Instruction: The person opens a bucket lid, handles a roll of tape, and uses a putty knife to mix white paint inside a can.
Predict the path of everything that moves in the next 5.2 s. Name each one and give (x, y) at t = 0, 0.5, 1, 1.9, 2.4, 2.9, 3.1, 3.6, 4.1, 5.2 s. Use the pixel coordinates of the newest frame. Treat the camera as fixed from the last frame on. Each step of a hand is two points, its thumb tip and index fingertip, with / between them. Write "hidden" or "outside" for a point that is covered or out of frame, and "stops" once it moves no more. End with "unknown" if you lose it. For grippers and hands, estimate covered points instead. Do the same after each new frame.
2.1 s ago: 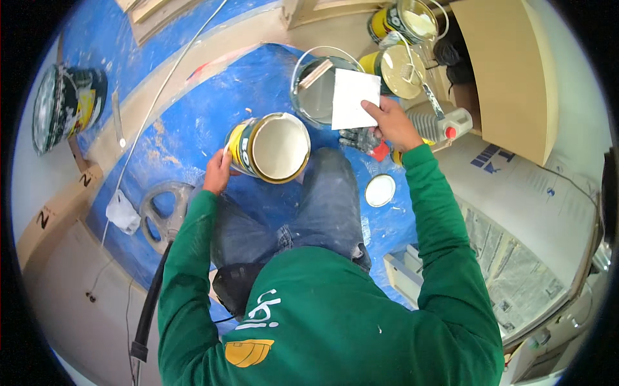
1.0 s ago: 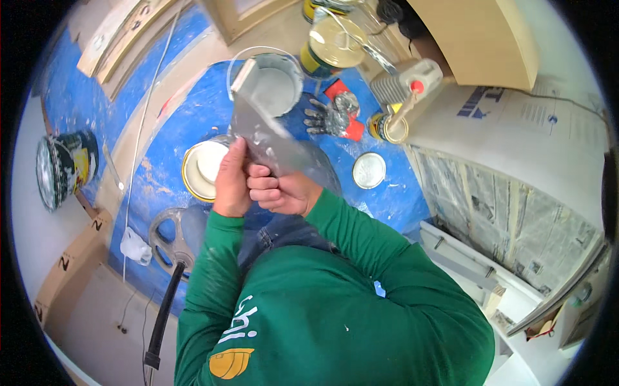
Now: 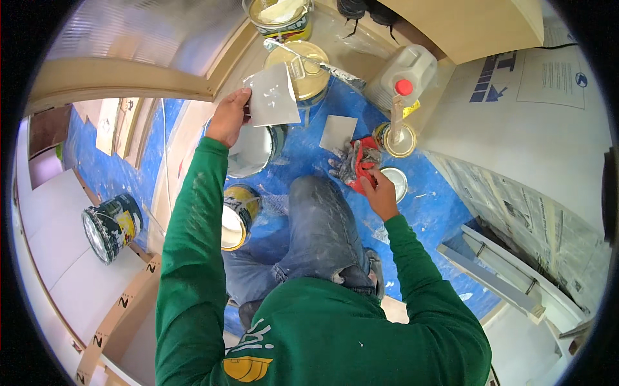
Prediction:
left hand: (247, 90)/(256, 96) (262, 95)/(259, 97) (331, 190)/(328, 184) (333, 242)/(332, 235) (352, 242)/(344, 241) (333, 211)/(322, 203) (343, 225)/(334, 215) (337, 223)/(331, 216) (324, 208)/(317, 201) (343, 212)/(345, 206)
right hand: (362, 179)/(367, 172) (363, 177)/(368, 171) (350, 185)/(343, 178) (336, 193)/(326, 195) (332, 180)/(321, 172) (347, 158)/(335, 151) (348, 161)/(336, 152) (349, 156)/(332, 154) (314, 185)/(305, 168) (307, 168)/(302, 148)

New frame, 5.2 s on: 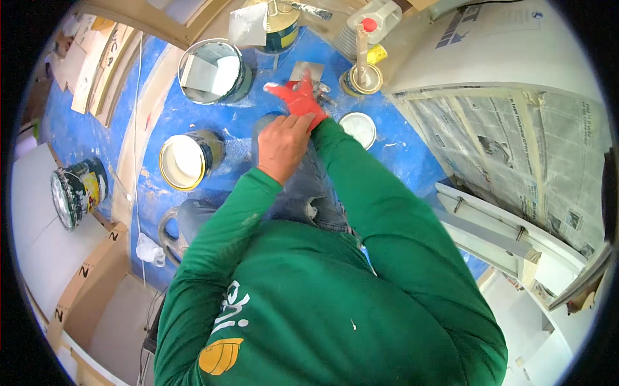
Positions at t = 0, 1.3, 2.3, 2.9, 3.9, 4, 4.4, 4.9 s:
left hand: (307, 128)/(309, 119) (265, 129)/(262, 128) (221, 149)/(233, 169) (210, 143)/(214, 131) (223, 160)/(220, 144) (230, 159)/(228, 139) (210, 168)/(214, 140) (196, 163)/(188, 127)
right hand: (273, 106)/(269, 88) (265, 142)/(279, 142) (251, 175)/(258, 165) (234, 181)/(238, 174) (233, 238)/(235, 230) (235, 239)/(237, 232) (228, 259)/(233, 250) (218, 228)/(206, 207)

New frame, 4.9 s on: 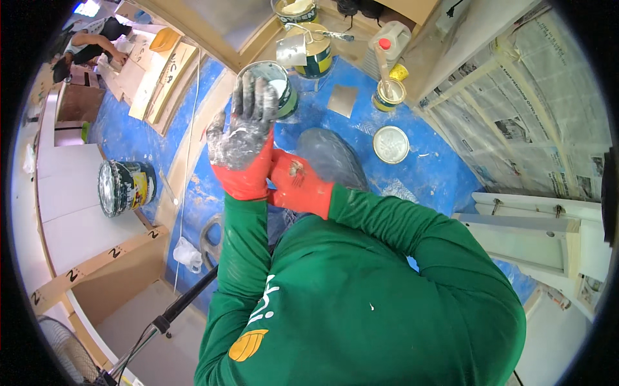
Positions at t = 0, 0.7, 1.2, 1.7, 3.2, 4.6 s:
large metal scraper blade: (291, 51) (291, 51) (296, 52) (188, 105) (255, 140) (217, 162)
small metal scraper blade: (342, 100) (342, 100) (343, 109) (329, 82) (272, 104) (228, 112)
left hand: (255, 123)/(254, 90) (287, 53)/(269, 48) (283, 53)/(276, 58) (178, 117)/(190, 108) (249, 139)/(258, 136) (217, 185)/(217, 173)
right hand: (263, 193)/(255, 171) (310, 122)/(312, 103) (344, 107)/(347, 93) (342, 83)/(344, 76) (273, 98)/(274, 98) (243, 118)/(229, 104)

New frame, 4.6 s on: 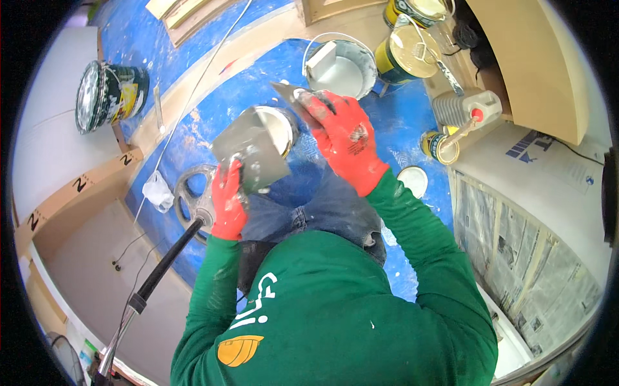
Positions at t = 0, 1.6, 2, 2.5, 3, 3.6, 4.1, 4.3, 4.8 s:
large metal scraper blade: (250, 152) (241, 172) (244, 169) (244, 176) (220, 177) (225, 171) (244, 174) (242, 166) (254, 155)
small metal scraper blade: (298, 104) (311, 160) (315, 160) (266, 163) (264, 149) (237, 162) (304, 147) (335, 150) (282, 181)
left hand: (241, 180)/(239, 156) (226, 175)/(232, 184) (225, 174)/(237, 178) (231, 191)/(239, 196) (212, 197)/(218, 198) (232, 186)/(241, 187) (231, 191)/(239, 188) (236, 192)/(234, 182) (259, 184)/(249, 171)
right hand: (313, 122)/(307, 97) (325, 157)/(319, 162) (322, 168)/(319, 166) (270, 166)/(277, 165) (274, 165)/(278, 152) (257, 183)/(246, 161) (309, 153)/(316, 141) (347, 148)/(335, 151) (287, 168)/(285, 190)

